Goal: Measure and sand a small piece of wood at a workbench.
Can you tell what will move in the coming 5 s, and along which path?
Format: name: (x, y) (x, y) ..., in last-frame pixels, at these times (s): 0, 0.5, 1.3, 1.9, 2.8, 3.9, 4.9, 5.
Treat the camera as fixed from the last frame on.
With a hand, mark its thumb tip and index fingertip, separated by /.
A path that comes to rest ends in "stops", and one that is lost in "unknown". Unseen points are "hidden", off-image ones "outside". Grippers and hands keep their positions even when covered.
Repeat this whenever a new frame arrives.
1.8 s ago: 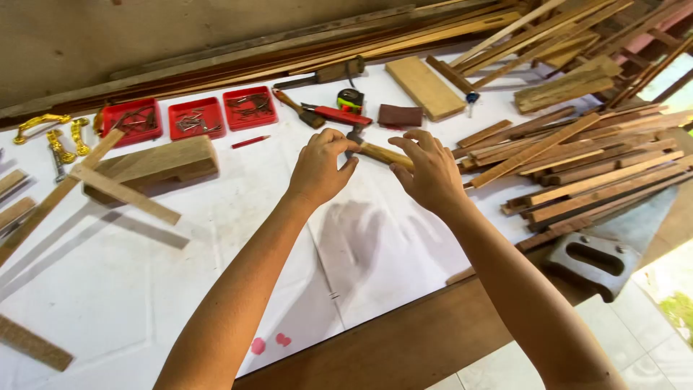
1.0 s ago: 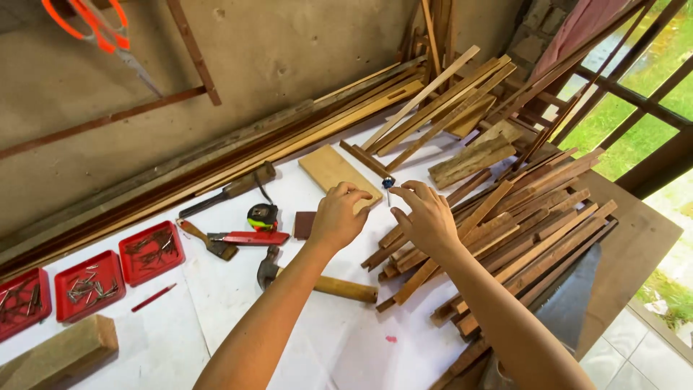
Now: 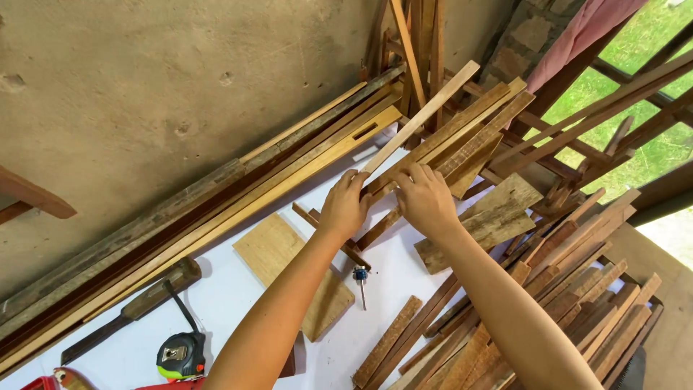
flat wooden strip with one dark face: (455, 161) (455, 161) (455, 161) (452, 164) (439, 166) (343, 336) outside outside
light yellow wooden strip: (453, 134) (448, 141) (445, 144) (436, 143) (421, 169) stops
brown wooden strip: (439, 136) (428, 136) (410, 147) stops
left hand: (370, 197)/(365, 174) (360, 206)/(368, 191) (379, 210)/(383, 216) (371, 212)/(369, 205) (381, 232)/(392, 229) outside outside outside
right hand: (400, 193)/(391, 176) (406, 183)/(397, 177) (411, 184)/(395, 164) (417, 201)/(405, 193) (420, 187)/(447, 157) (359, 348)/(350, 349) outside outside

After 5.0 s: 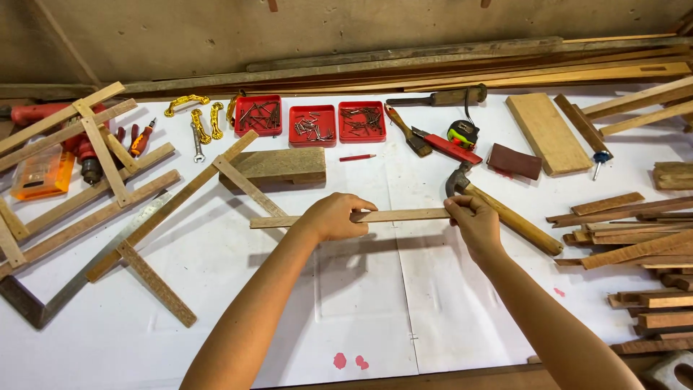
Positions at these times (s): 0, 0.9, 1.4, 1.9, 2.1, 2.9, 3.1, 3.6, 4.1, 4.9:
flat wooden strip with one dark face: (357, 218) (345, 240) (392, 247) (392, 247) (392, 247) (392, 247) (392, 247) (357, 234) (347, 240) (349, 240)
folded maroon sandpaper: (514, 161) (514, 161) (514, 161) (490, 160) (492, 163) (478, 183) (442, 201) (386, 239) (423, 226) (383, 236)
left hand: (364, 231)/(374, 212) (396, 247)/(393, 226) (483, 176)/(492, 153) (489, 177)/(495, 146) (487, 177)/(492, 146) (472, 181)/(482, 157) (430, 207)/(441, 186) (363, 248)/(365, 224) (371, 252)/(365, 241) (367, 247)/(363, 239)
right hand: (446, 202)/(446, 202) (427, 247)/(429, 224) (512, 175)/(513, 154) (498, 167)/(502, 144) (495, 169)/(498, 144) (489, 198)/(487, 162) (454, 220)/(452, 190) (381, 268)/(383, 249) (406, 247)/(417, 232) (374, 261)/(375, 241)

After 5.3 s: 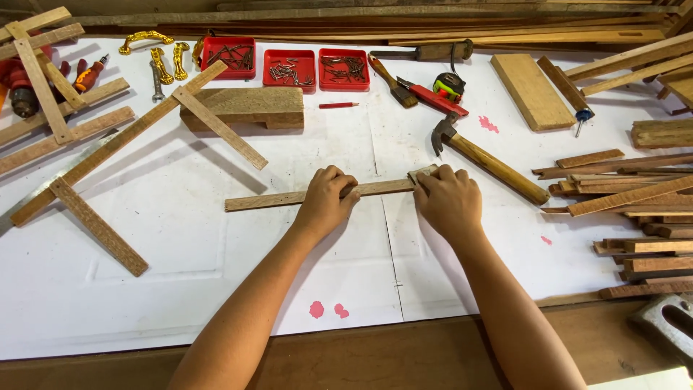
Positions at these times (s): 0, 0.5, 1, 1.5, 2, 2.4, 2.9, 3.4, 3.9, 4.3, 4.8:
flat wooden strip with one dark face: (336, 194) (340, 192) (346, 195) (356, 192) (355, 188) (369, 189) (387, 183) (396, 182) (397, 184) (406, 188) (404, 190)
folded maroon sandpaper: (424, 178) (426, 181) (391, 188) (334, 189) (334, 181) (342, 184) (354, 180) (344, 180) (302, 184) (311, 182) (334, 184)
left hand: (361, 196)/(355, 188) (362, 197)/(357, 189) (350, 201)/(353, 190) (317, 201)/(321, 191) (315, 197)/(319, 187) (292, 201)/(294, 192) (307, 196)/(305, 190) (296, 194)/(295, 186) (291, 194)/(293, 185) (298, 196)/(299, 192) (296, 198)/(296, 192)
right hand: (415, 189)/(420, 179) (419, 193)/(422, 183) (384, 205)/(385, 190) (330, 208)/(328, 195) (330, 198)/(329, 186) (340, 203)/(339, 189) (353, 199)/(350, 188) (348, 199)/(340, 188) (309, 204)/(298, 192) (316, 202)/(304, 190) (339, 205)/(329, 193)

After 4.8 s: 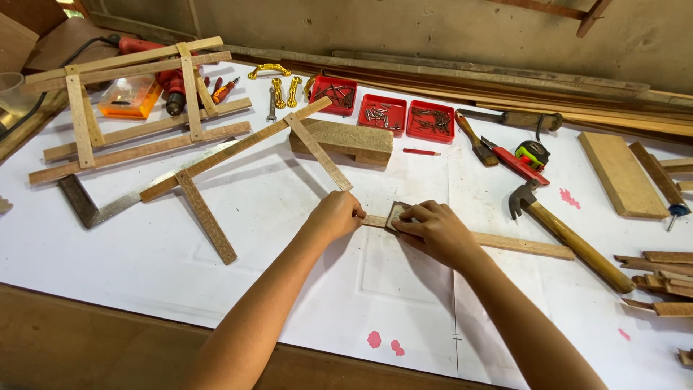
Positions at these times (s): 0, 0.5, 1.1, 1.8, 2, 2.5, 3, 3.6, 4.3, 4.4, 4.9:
flat wooden strip with one dark face: (463, 236) (464, 234) (470, 233) (456, 229) (455, 227) (450, 226) (446, 225) (450, 226) (447, 233) stops
folded maroon sandpaper: (401, 217) (414, 219) (441, 222) (495, 232) (495, 228) (524, 233) (530, 233) (541, 236) (575, 237) (566, 237) (531, 240)
left hand: (360, 222)/(362, 216) (351, 217)/(357, 219) (374, 216)/(377, 219) (435, 232)/(432, 224) (449, 233)/(449, 225) (447, 231)/(442, 227) (482, 232)/(479, 228) (500, 237)/(494, 231) (499, 230)/(496, 230) (501, 241)/(497, 228) (509, 247)/(506, 238)
right hand: (402, 237)/(394, 224) (415, 240)/(408, 229) (439, 242)/(433, 230) (486, 249)/(484, 235) (486, 242)/(488, 231) (514, 246)/(515, 233) (519, 246)/(520, 236) (531, 247)/(534, 237) (572, 244)/(569, 230) (564, 246)/(562, 234) (514, 249)/(524, 238)

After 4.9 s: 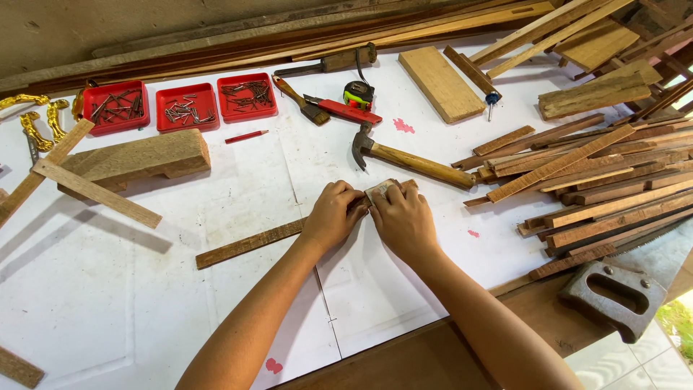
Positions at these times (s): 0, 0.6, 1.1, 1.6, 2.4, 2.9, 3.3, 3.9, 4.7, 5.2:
flat wooden strip with one dark face: (306, 223) (305, 222) (306, 222) (314, 222) (318, 212) (317, 212) (315, 212) (322, 215) stops
folded maroon sandpaper: (382, 193) (382, 189) (374, 191) (371, 191) (330, 202) (345, 198) (372, 195) (332, 207) (324, 206) (280, 220)
left hand: (367, 208)/(364, 198) (364, 209)/(357, 192) (363, 209)/(353, 201) (358, 210)/(350, 207) (318, 219)/(312, 212) (317, 219)/(311, 214) (318, 219)/(310, 214) (276, 233)/(275, 221) (267, 234)/(260, 231) (249, 242)/(251, 229)
right hand: (371, 209)/(377, 193) (375, 207)/(378, 196) (371, 209)/(369, 198) (366, 208)/(365, 196) (322, 222)/(326, 208) (338, 220)/(345, 204) (365, 211)/(365, 198) (329, 227)/(327, 213) (320, 228)/(322, 214) (281, 241)/(277, 228)

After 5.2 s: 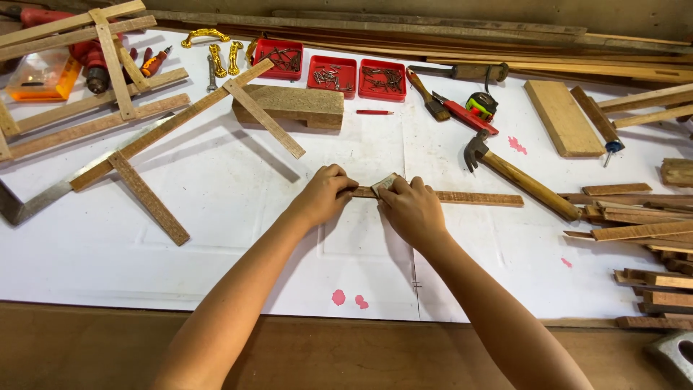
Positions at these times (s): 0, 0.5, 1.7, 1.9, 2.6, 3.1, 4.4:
folded maroon sandpaper: (387, 185) (347, 188) (375, 186) (350, 184) (351, 181) (408, 185) (428, 183)
left hand: (353, 196)/(356, 187) (322, 197)/(321, 186) (321, 197)/(323, 185) (320, 197)/(322, 186) (320, 198)/(322, 187) (319, 197)/(320, 187) (395, 195)/(390, 190)
right hand: (382, 203)/(382, 191) (345, 208)/(345, 194) (375, 207)/(367, 196) (352, 205)/(347, 194) (348, 202)/(344, 191) (405, 206)/(399, 194) (425, 203)/(423, 190)

